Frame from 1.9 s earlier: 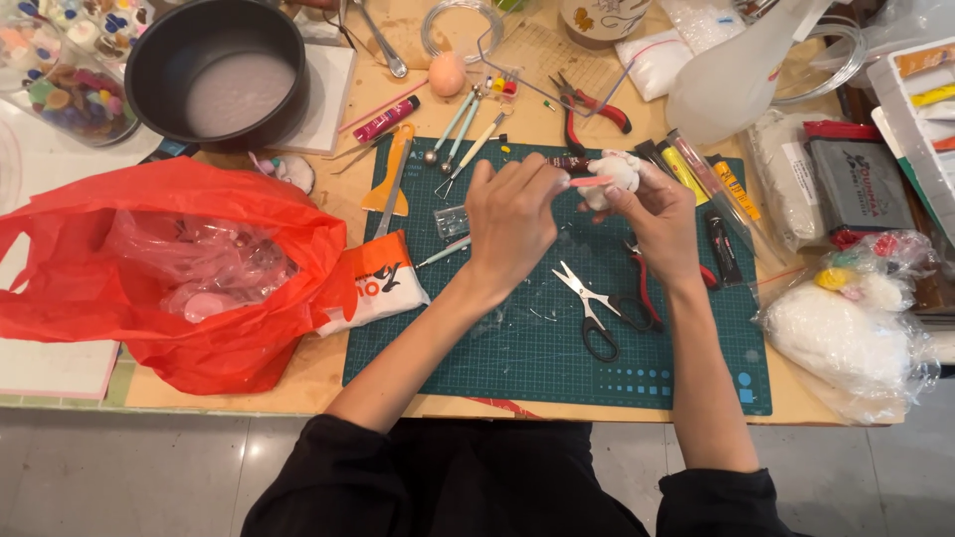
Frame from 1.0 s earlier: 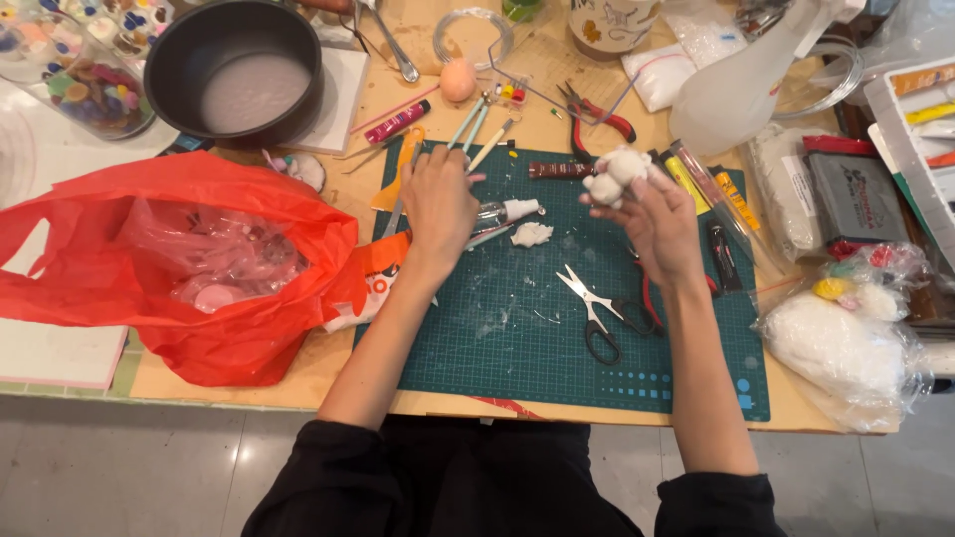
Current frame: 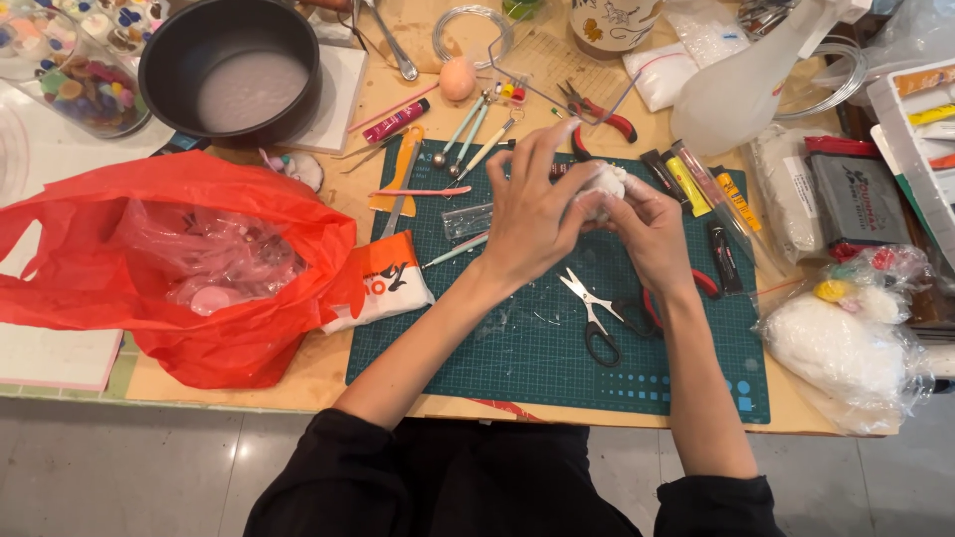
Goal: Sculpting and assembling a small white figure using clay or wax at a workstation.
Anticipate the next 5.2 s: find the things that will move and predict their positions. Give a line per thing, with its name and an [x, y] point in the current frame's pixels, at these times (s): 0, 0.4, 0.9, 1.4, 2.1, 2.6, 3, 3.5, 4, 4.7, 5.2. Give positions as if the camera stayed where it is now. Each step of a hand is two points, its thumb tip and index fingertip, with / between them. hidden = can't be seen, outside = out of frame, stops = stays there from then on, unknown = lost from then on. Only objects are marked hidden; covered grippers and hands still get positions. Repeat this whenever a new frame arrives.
small white clay figure: [603, 186] [603, 186] [604, 187] [607, 173] [608, 181] [596, 211] stops
left hand: [597, 201]/[596, 170] [599, 208]/[599, 179] [599, 227]/[605, 179] [607, 214]/[597, 164] [611, 182]/[607, 161] [593, 211]/[611, 194] [601, 216]/[603, 194] [600, 220]/[602, 199] [601, 221]/[603, 199] [603, 222]/[605, 200] [599, 225]/[610, 186]
right hand: [606, 197]/[592, 174] [607, 196]/[594, 171] [610, 198]/[598, 171] [651, 178]/[607, 160] [642, 212]/[634, 175] [618, 231]/[626, 195] [622, 220]/[620, 200] [623, 216]/[618, 199] [622, 216]/[617, 204] [623, 215]/[616, 201] [644, 211]/[635, 194]

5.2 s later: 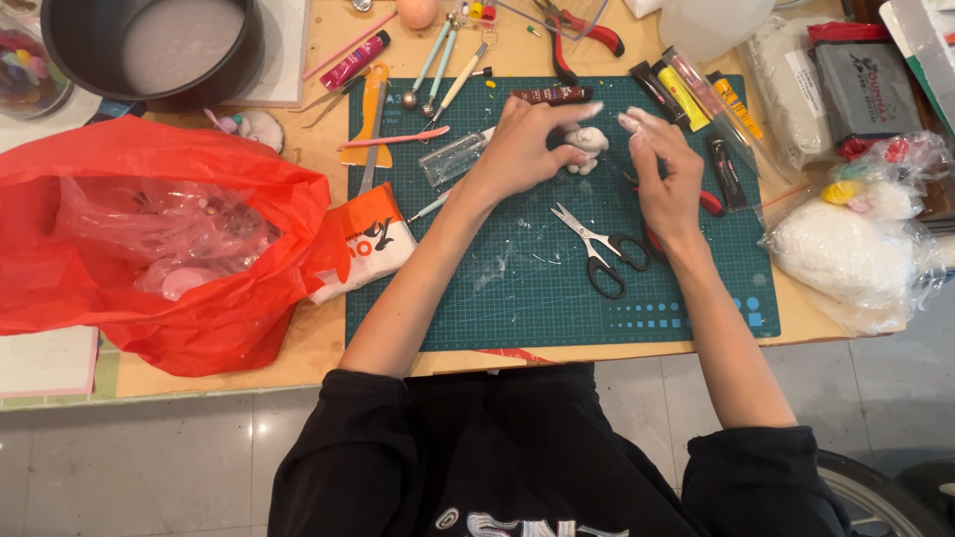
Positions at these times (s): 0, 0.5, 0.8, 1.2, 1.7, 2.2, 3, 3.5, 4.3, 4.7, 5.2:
small white clay figure: [583, 149] [582, 150] [583, 152] [584, 151] [584, 151] [586, 152] [587, 154] [584, 153] [625, 120] stops
left hand: [587, 161]/[596, 116] [580, 151]/[585, 129] [580, 153]/[582, 132] [562, 148]/[572, 119] [555, 153]/[563, 133] [577, 154]/[581, 126] [574, 152]/[572, 136] [572, 147]/[572, 131] [594, 123]/[599, 91] [605, 133]/[596, 122] [610, 138]/[599, 125]
right hand: [634, 139]/[623, 122] [615, 148]/[605, 131] [618, 147]/[605, 133] [620, 153]/[614, 128] [618, 154]/[617, 124] [608, 155]/[603, 127] [618, 128]/[592, 124] [598, 156]/[595, 134] [646, 128]/[650, 82] [631, 148]/[640, 115] [629, 144]/[633, 115]

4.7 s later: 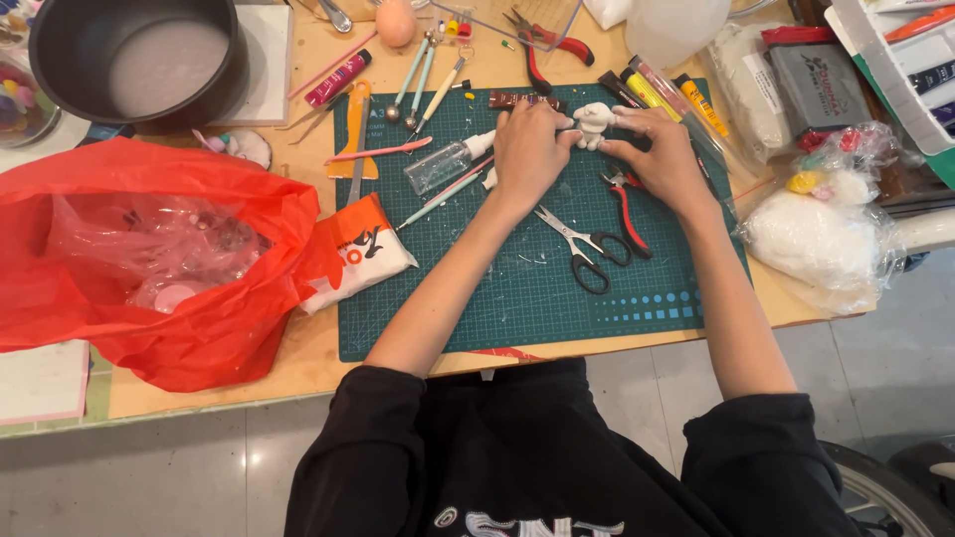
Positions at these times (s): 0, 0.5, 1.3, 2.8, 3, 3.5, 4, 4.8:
small clear spray bottle: [448, 164] [448, 164] [448, 164] [515, 151] [524, 203] [560, 192] [559, 233] [473, 123]
left hand: [577, 135]/[568, 126] [582, 140]/[571, 129] [559, 148]/[570, 126] [529, 166]/[517, 114] [524, 161]/[547, 115] [563, 218]/[555, 116] [588, 260]/[575, 147] [537, 201]/[568, 150]
right hand: [603, 149]/[609, 117] [601, 145]/[603, 118] [580, 187]/[609, 143] [625, 158]/[623, 141] [620, 168]/[603, 152] [609, 169]/[602, 132] [595, 185]/[594, 133] [586, 208]/[561, 162]

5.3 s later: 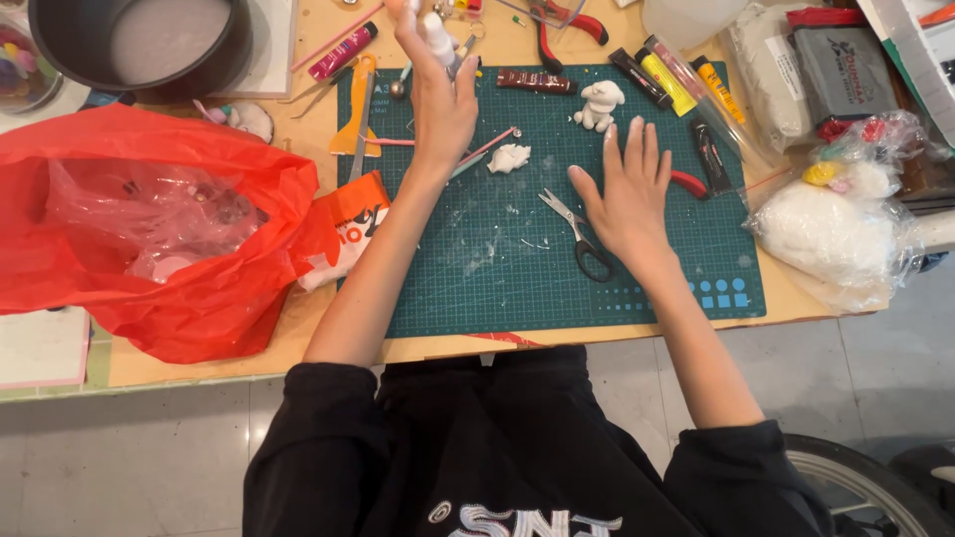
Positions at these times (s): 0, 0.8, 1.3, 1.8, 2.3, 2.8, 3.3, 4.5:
small clear spray bottle: [439, 48] [452, 59] [454, 80] stops
left hand: [471, 58]/[417, 3] [473, 73]/[424, 2] [478, 70]/[422, 13] [555, 115]/[534, 32] [586, 110]/[554, 30] [594, 121]/[579, 45] [593, 122]/[579, 48] [581, 132]/[582, 75]
right hand: [574, 173]/[617, 128] [564, 173]/[599, 129] [557, 166]/[594, 123] [562, 165]/[587, 116] [607, 154]/[616, 135] [607, 130]/[622, 114] [607, 132]/[620, 114] [615, 148]/[627, 122]

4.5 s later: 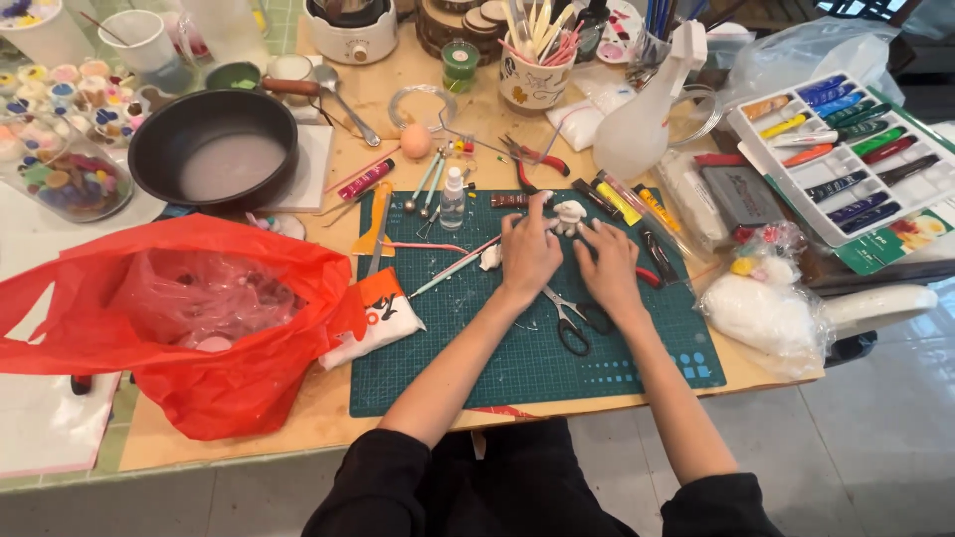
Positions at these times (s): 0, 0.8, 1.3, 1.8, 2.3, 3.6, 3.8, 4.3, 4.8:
small white clay figure: [567, 216] [565, 216] [567, 200] [583, 182] [578, 185] [577, 199] [576, 199] [585, 191] [574, 197]
left hand: [548, 233]/[546, 192] [545, 228]/[539, 190] [564, 207]/[538, 162] [560, 181]/[540, 159] [524, 185]/[513, 166] [549, 204]/[546, 176] [548, 203]/[547, 180] [540, 206]/[520, 162] [562, 214]/[541, 172]
right hand: [576, 247]/[583, 227] [565, 239]/[577, 220] [570, 215]/[563, 207] [581, 193]/[572, 186] [583, 195]/[568, 186] [584, 208]/[564, 205] [582, 209]/[565, 206] [587, 202]/[572, 195] [575, 207]/[564, 203]

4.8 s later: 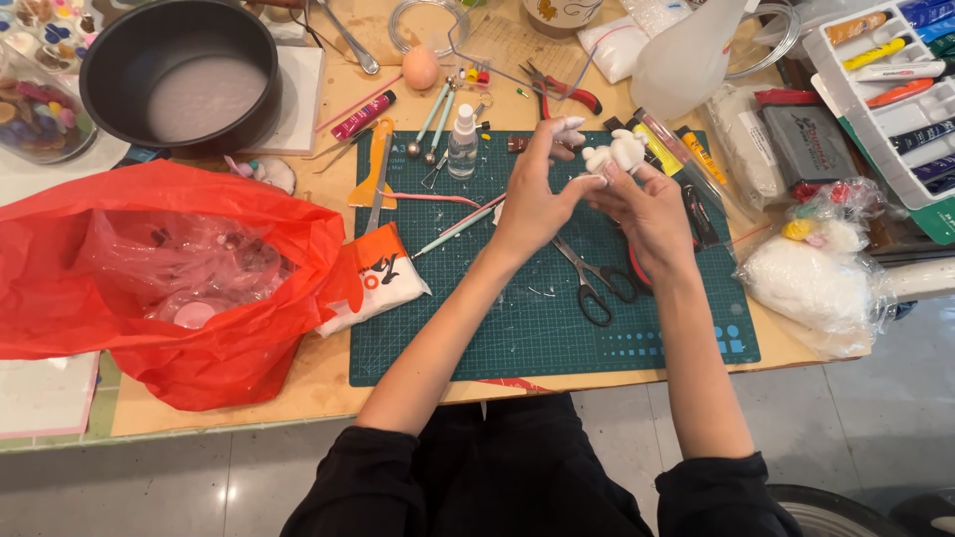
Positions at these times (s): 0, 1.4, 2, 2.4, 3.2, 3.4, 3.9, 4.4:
small white clay figure: [615, 155] [618, 159] [624, 166] [617, 171] [596, 170] stops
left hand: [597, 175]/[575, 122] [583, 188]/[600, 168] [576, 158]/[567, 155] [586, 174]/[563, 168] [561, 165]/[548, 165] [556, 167]/[544, 166] [553, 169]/[545, 136] [552, 169]/[542, 136]
right hand: [613, 166]/[599, 159] [627, 176]/[600, 160] [613, 177]/[608, 158] [606, 181]/[605, 157] [590, 185]/[593, 164] [585, 189]/[589, 159] [586, 175]/[593, 161] [583, 171]/[591, 162]

